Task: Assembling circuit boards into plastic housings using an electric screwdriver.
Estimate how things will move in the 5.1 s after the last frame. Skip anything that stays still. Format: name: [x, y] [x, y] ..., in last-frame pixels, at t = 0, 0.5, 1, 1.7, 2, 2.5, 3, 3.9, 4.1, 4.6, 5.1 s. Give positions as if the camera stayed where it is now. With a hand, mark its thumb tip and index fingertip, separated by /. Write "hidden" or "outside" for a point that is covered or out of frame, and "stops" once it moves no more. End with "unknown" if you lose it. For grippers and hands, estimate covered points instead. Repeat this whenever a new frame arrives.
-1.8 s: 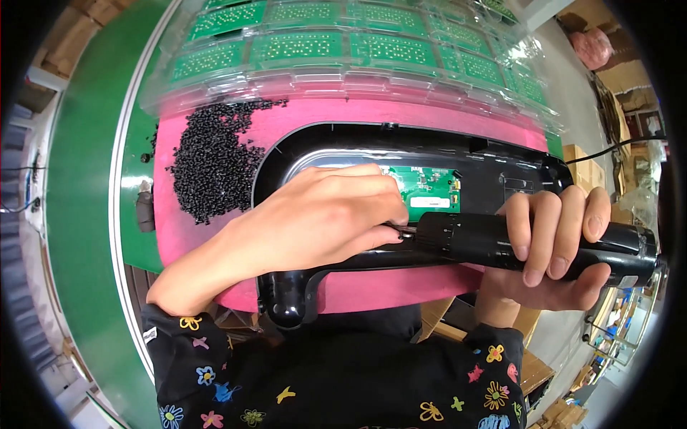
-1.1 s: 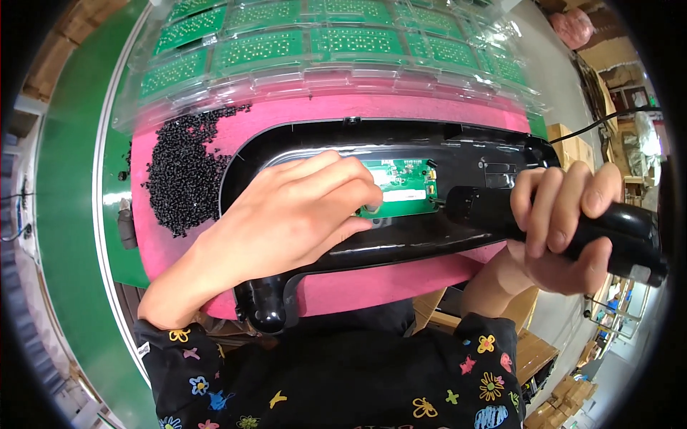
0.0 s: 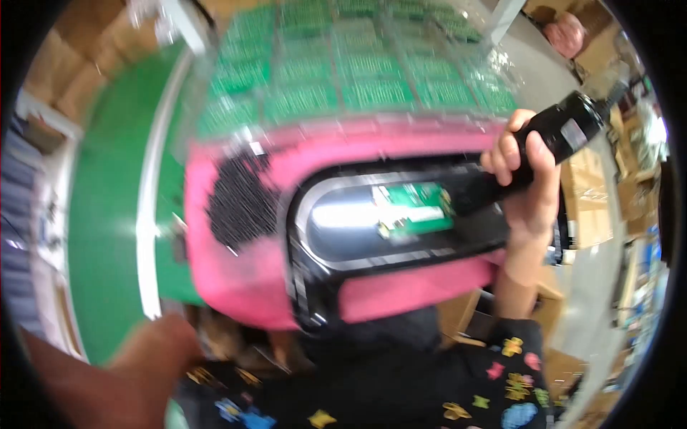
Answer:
black electric screwdriver: [526, 153] [468, 108] [437, 107] stops
black plastic housing with circuit board: [429, 220] [429, 220] [429, 220] [437, 226] [420, 224] [104, 249] [92, 291] [105, 329] stops
black plastic housing: hidden hidden hidden hidden hidden hidden hidden [493, 319] [515, 320] [442, 250] [417, 238]
left hand: [70, 312]/[45, 315] [112, 417]/outside outside [355, 196]/[336, 186] [272, 227]/[259, 217] [147, 284]/[138, 274] [121, 291]/[107, 291] [286, 286]/[298, 286] [343, 287]/[355, 284] [398, 226]/[388, 209] [355, 203]/[339, 193]
right hand: [529, 130]/[508, 119] [482, 116]/[477, 98] outside unknown

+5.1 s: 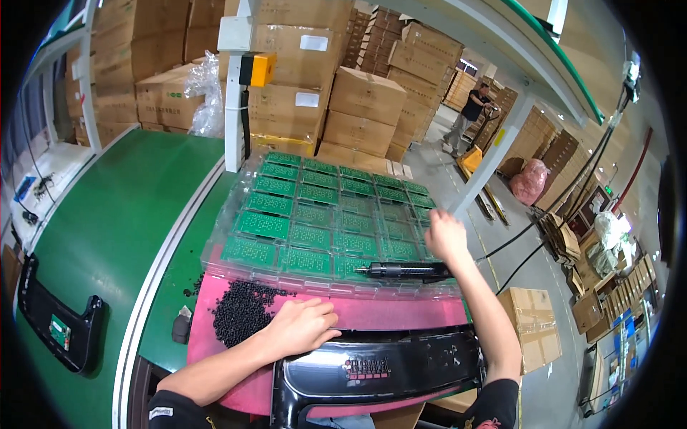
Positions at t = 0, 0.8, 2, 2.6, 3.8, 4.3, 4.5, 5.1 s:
black electric screwdriver: [410, 271] [410, 271] [410, 271] [410, 271] [410, 271] [407, 263] [417, 256] [411, 314]
green circuit board: hidden [418, 188] [367, 381] [358, 364] [359, 358] stops
left hand: [337, 335]/[325, 325] [326, 330]/[317, 318] [337, 387]/[352, 354] [332, 378]/[339, 346] [332, 361]/[331, 331] [262, 301]/[267, 294] [262, 297]/[267, 292] [337, 347]/[341, 340]
right hand: [432, 234]/[432, 223] [429, 213]/[427, 198] [398, 393]/[405, 361] [387, 378]/[391, 346] [398, 374]/[401, 331] [392, 258]/[403, 252] [403, 257]/[405, 246] [432, 287]/[429, 279]

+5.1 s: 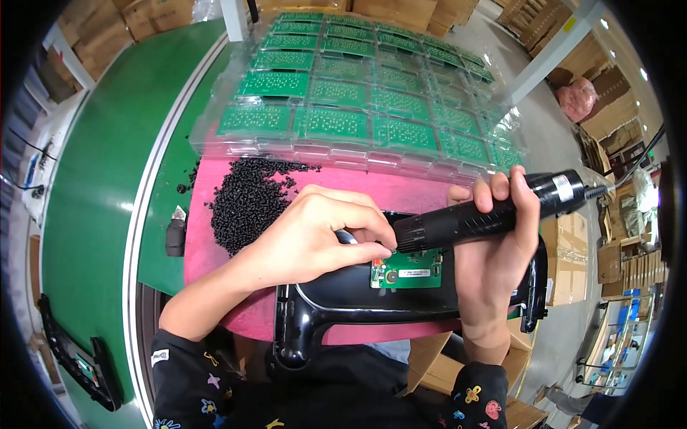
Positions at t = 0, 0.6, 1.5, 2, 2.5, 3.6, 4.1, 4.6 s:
black electric screwdriver: [488, 214] [522, 282] [528, 275] [525, 253] [522, 247] [507, 281] [480, 255] [474, 255]
left hand: [379, 252]/[385, 242] [391, 255]/[394, 240] [369, 246]/[370, 234] [367, 254]/[370, 242] [342, 264]/[380, 256] [382, 265]/[402, 224] [379, 248]/[387, 217] [375, 252]/[385, 225]
right hand: [526, 179]/[518, 166] [586, 303]/[591, 260] [567, 305]/[578, 242] [518, 254]/[519, 228] [503, 248]/[506, 223] [538, 329]/[547, 273] [465, 264]/[478, 232] [434, 260]/[450, 233]

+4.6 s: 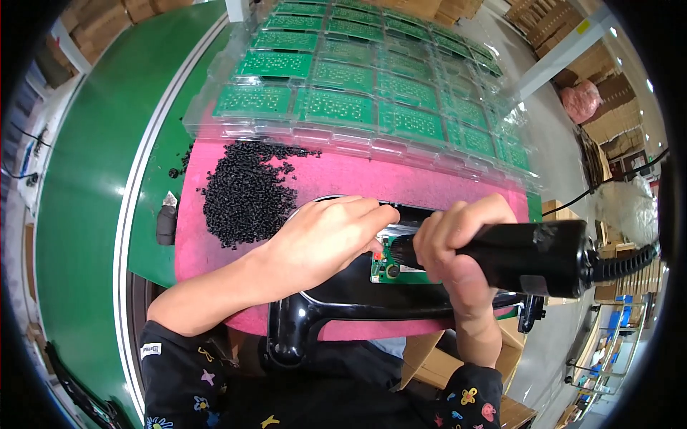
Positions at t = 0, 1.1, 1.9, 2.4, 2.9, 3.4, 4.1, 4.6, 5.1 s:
black electric screwdriver: [488, 255] [516, 274] [532, 282] [530, 284] [535, 283] [526, 298] [509, 294] [487, 305] [491, 282]
left hand: [377, 246]/[389, 217] [388, 273]/[394, 245] [386, 251]/[381, 246] [384, 261]/[379, 252] [388, 267]/[386, 258] [389, 280]/[390, 264] [391, 270]/[396, 252] [379, 251]/[398, 238] [441, 400]/[442, 368]
right hand: [447, 260]/[462, 231] [573, 272]/[554, 250] [537, 284]/[539, 258] [535, 294]/[534, 264] [517, 320]/[518, 270] [584, 342]/[577, 293] [563, 329]/[551, 278] [452, 342]/[471, 286] [461, 297]/[456, 248]

